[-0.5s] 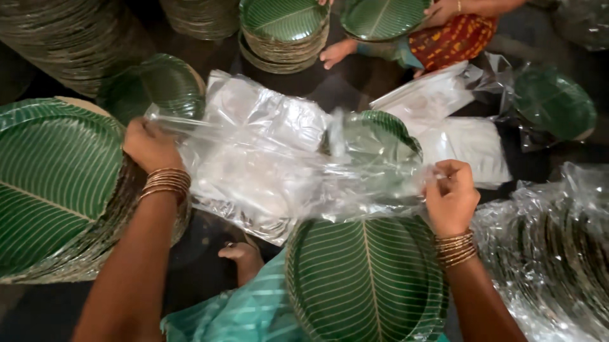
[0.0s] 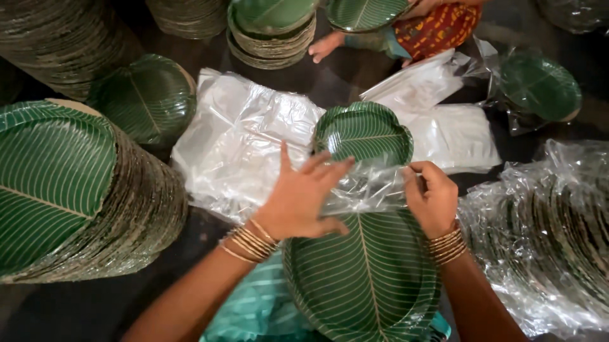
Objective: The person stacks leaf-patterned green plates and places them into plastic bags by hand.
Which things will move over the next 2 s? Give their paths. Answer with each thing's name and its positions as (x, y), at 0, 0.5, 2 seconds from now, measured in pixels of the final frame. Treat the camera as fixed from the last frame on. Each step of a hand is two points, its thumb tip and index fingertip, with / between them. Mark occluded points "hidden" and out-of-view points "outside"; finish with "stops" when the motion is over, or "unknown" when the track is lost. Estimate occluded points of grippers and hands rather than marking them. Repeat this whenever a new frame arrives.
clear plastic bag: (366, 190) (358, 180) (306, 157)
left hand: (336, 214)/(340, 160) (326, 168)/(331, 153) (234, 146)/(224, 129)
right hand: (407, 172)/(412, 171) (395, 172)/(393, 167) (388, 168)/(357, 144)

